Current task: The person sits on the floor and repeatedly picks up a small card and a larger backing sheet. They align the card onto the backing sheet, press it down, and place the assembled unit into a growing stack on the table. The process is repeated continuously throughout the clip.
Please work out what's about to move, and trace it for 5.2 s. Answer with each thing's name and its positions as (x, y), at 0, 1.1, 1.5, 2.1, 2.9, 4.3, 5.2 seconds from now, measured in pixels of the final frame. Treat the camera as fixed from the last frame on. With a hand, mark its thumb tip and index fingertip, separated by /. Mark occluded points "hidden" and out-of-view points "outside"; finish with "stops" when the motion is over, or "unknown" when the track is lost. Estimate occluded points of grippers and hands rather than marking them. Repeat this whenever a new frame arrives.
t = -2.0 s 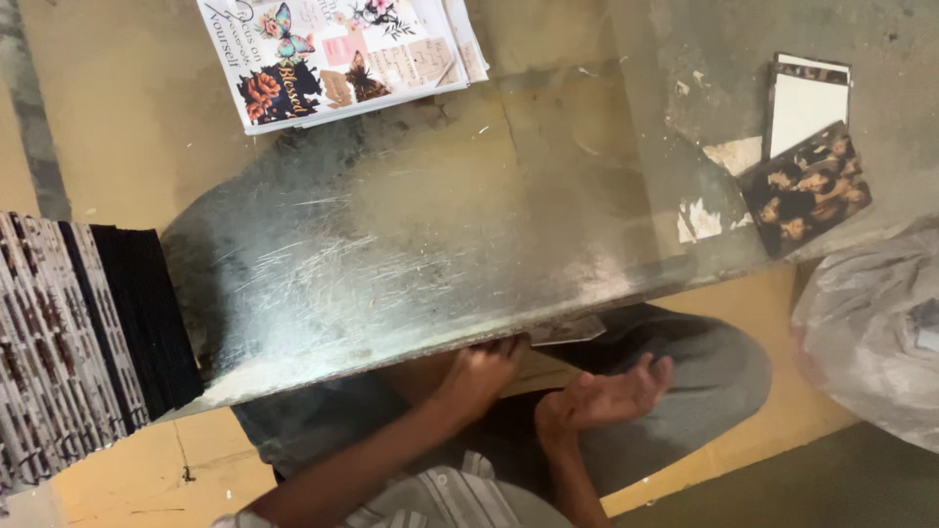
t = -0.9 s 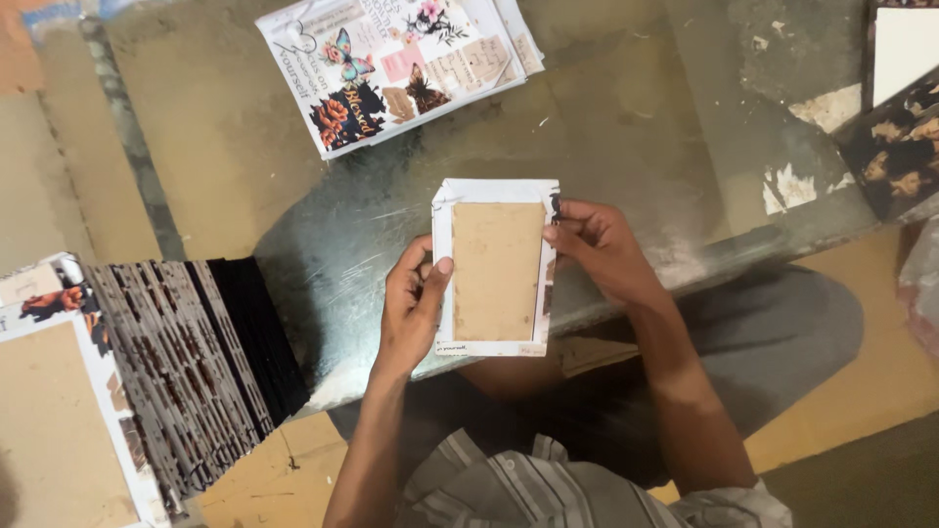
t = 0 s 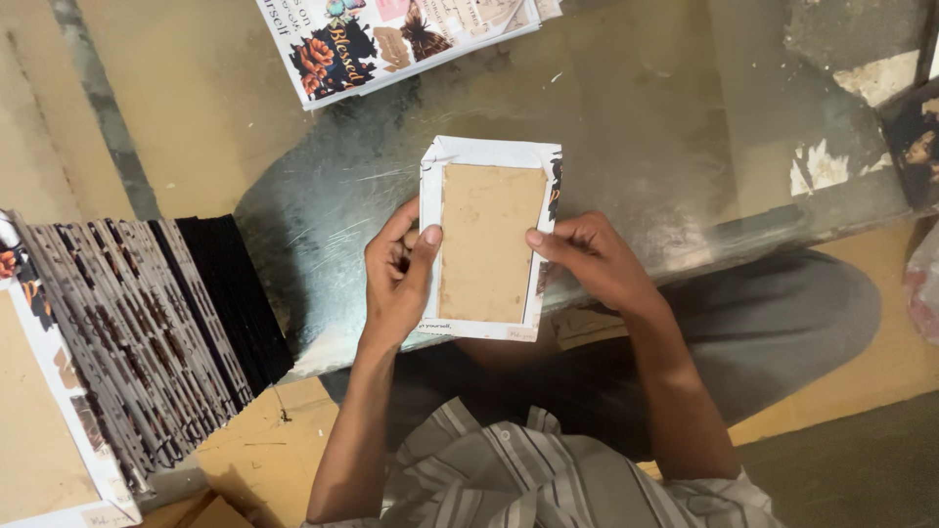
cardboard cover with butterfly print paper: (489, 241) (500, 255) (501, 257) (501, 259) (494, 251) (479, 257) (490, 257)
left hand: (437, 229)/(439, 194) (456, 243)/(462, 215) (460, 244)/(464, 220) (457, 244)/(465, 223) (447, 246)/(452, 212) (442, 212)/(466, 191) (530, 59)/(516, 48)
right hand: (533, 241)/(524, 262) (591, 186)/(568, 202) (584, 189)/(567, 212) (572, 194)/(561, 213) (568, 222)/(553, 202) (499, 253)/(499, 177) (518, 251)/(523, 201)

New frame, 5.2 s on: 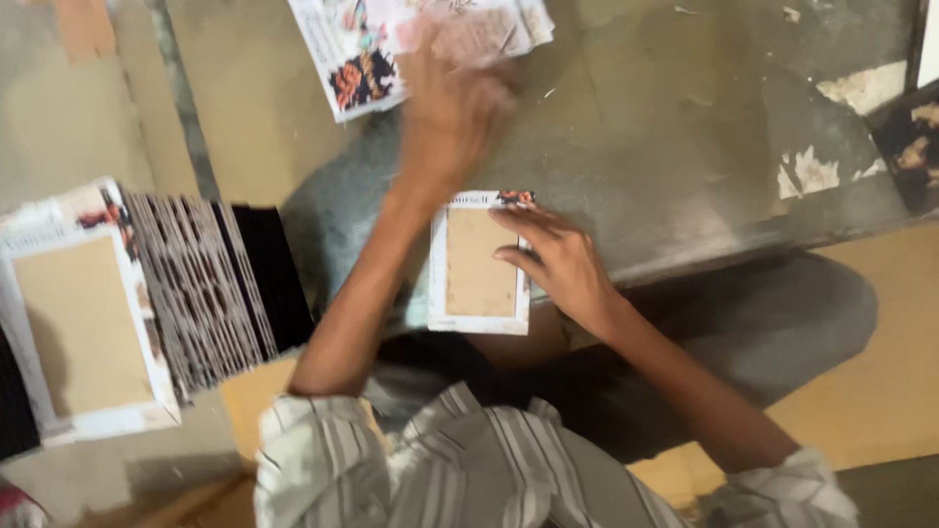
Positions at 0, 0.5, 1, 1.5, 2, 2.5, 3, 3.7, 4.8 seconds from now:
cardboard cover with butterfly print paper: (481, 263) (471, 260) (487, 243) (464, 260) (46, 290) (99, 300) stops
cardboard cover with butterfly print paper: (411, 29) (411, 29) (411, 29) (411, 29) (411, 29) (411, 29) outside outside outside
left hand: (500, 94)/(491, 86) (535, 122)/(560, 73) (538, 152)/(502, 133) (462, 204)/(447, 190) (136, 396)/(106, 348) (452, 130)/(433, 77) outside/(474, 1) outside (166, 60)/(185, 40)
right hand: (500, 254)/(502, 210) (487, 254)/(562, 183) (506, 318)/(488, 227) (509, 305)/(513, 195) (489, 292)/(534, 174) (581, 196)/(587, 77) (585, 124)/(600, 82) (588, 124)/(595, 90) (517, 119)/outside

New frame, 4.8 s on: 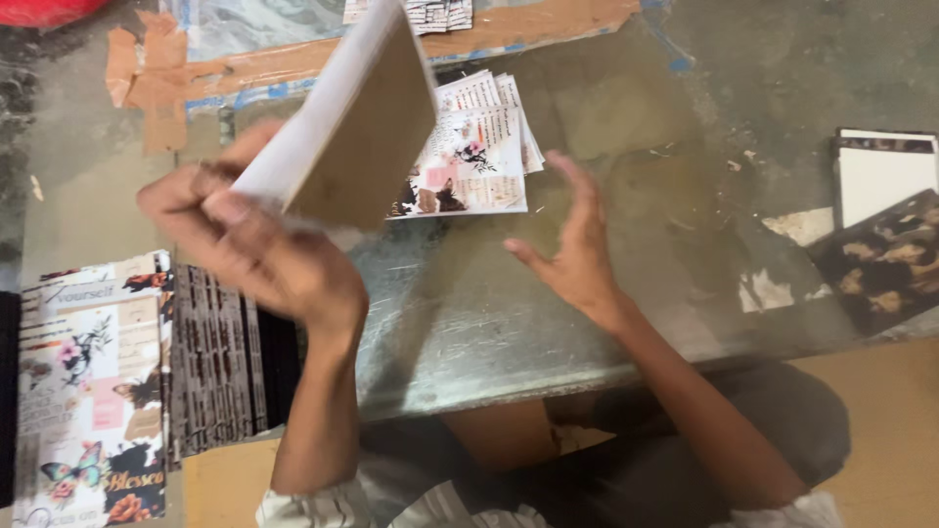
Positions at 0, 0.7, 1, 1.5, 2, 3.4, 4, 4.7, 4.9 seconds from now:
cardboard cover with butterfly print paper: (352, 132) (499, 380) (515, 357) (502, 315) (506, 326) (504, 364) (504, 288) (514, 293) (519, 292)
left hand: (243, 197)/(255, 180) (477, 371)/(527, 292) (465, 357)/(495, 318) (458, 311)/(490, 269) (474, 321)/(492, 287) (432, 273)/(446, 202) (468, 258)/(488, 240) (486, 297)/(513, 249) (488, 302)/(517, 255)
right hand: (506, 242)/(567, 158) (532, 363)/(532, 348) (537, 329)/(533, 309) (535, 280)/(543, 254) (524, 308)/(528, 279) (568, 358)/(575, 355) (543, 254)/(533, 227) (558, 278)/(541, 255) (562, 281)/(551, 263)

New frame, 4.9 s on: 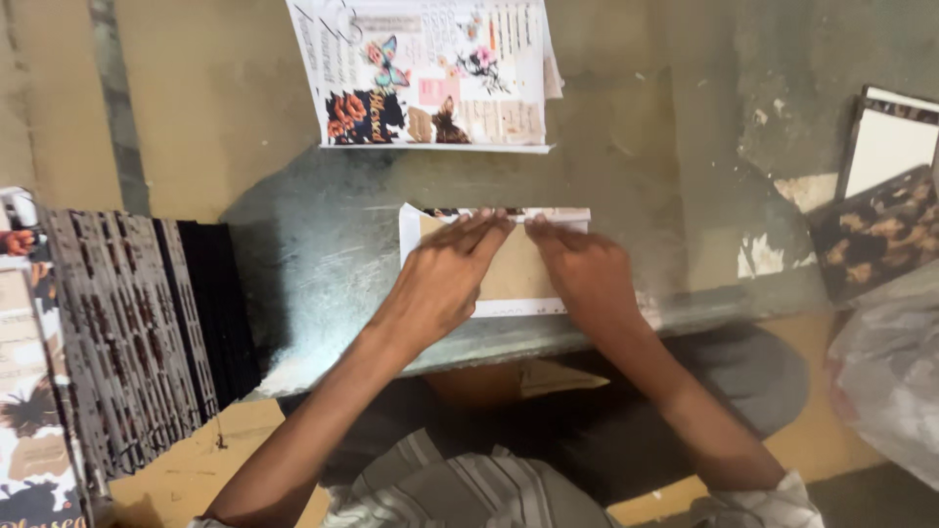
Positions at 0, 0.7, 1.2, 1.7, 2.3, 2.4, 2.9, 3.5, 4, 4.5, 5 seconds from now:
cardboard cover with butterfly print paper: (502, 263) (491, 263) (493, 266) (516, 285) (506, 314) (510, 315) (512, 319) (492, 331) (494, 331) (490, 339) (479, 336)
left hand: (462, 269)/(502, 217) (513, 293)/(461, 201) (479, 217)/(442, 218) (474, 251)/(495, 259) (447, 229)/(481, 250) (453, 232)/(472, 268) (483, 252)/(496, 257) (466, 274)/(476, 228) (475, 296)/(492, 268) (530, 207)/(571, 203) (585, 244)/(623, 229)
right hand: (547, 245)/(536, 221) (507, 282)/(576, 208) (491, 322)/(572, 198) (558, 274)/(565, 214) (573, 227)/(547, 245) (576, 230)/(551, 249) (554, 250)/(545, 249) (539, 268)/(537, 257) (508, 331)/(510, 252) (504, 330)/(516, 279) (490, 322)/(599, 246)

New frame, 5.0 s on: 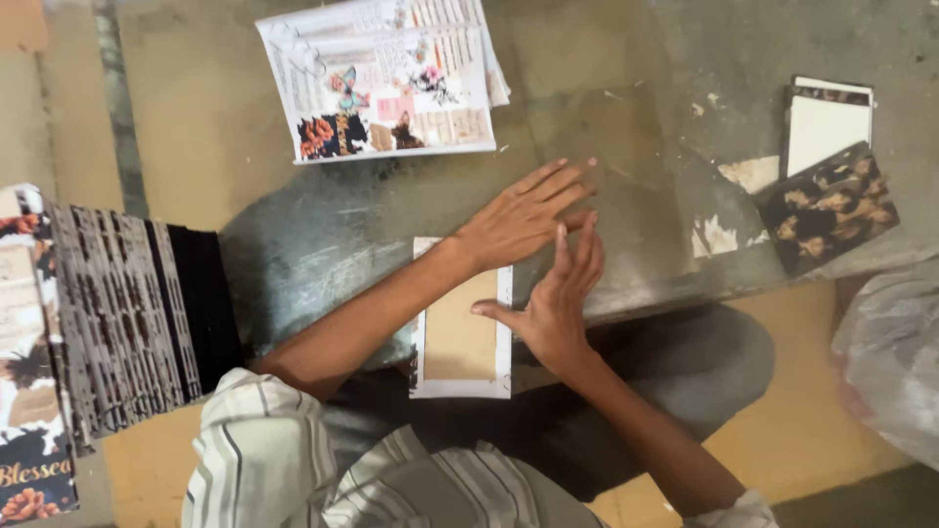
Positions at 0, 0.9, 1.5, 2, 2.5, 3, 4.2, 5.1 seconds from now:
cardboard cover with butterfly print paper: (462, 318) (522, 284) (500, 289) (501, 295) (492, 309) (491, 310) (471, 316) (120, 215)
left hand: (559, 231)/(592, 213) (473, 285)/(487, 272) (457, 218)/(472, 241) (481, 237)/(483, 237) (448, 262)/(460, 250) (475, 287)/(486, 224) (566, 221)/(596, 170) outside
right hand: (475, 308)/(565, 225) (548, 257)/(554, 217) (565, 229)/(545, 246) (545, 241)/(541, 242) (538, 263)/(526, 247) (525, 261)/(553, 232) (491, 310)/(582, 239) (518, 257)/(596, 190)

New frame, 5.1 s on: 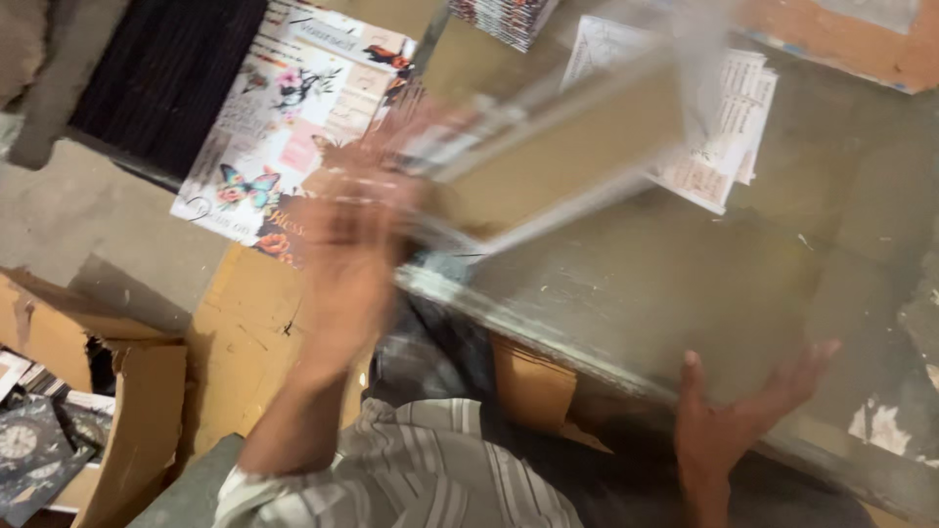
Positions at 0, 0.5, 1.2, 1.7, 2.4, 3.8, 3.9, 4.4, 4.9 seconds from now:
cardboard cover with butterfly print paper: (558, 154) (288, 165) (326, 148) stops
cardboard cover with butterfly print paper: (675, 139) (675, 139) (665, 141) (738, 357) (682, 317) (676, 142) stops
cardboard cover with butterfly print paper: hidden hidden hidden hidden hidden (654, 382) (634, 402) (628, 295) (627, 310)
left hand: (406, 179)/(413, 156) (346, 260)/(289, 170) (680, 213)/(705, 197) (705, 377)/(776, 358) (732, 423)/(738, 392) (549, 254)/(527, 222) (609, 335)/(618, 247) (596, 263)/(650, 243) (585, 243)/(581, 233)
right hand: (686, 357)/(809, 349) (668, 350)/(757, 323) (682, 361)/(740, 336) (717, 405)/(763, 374) (760, 414)/(739, 390) (682, 419)/(691, 400) (662, 429)/(662, 394) (678, 296)/(701, 270) (666, 314)/(678, 281)

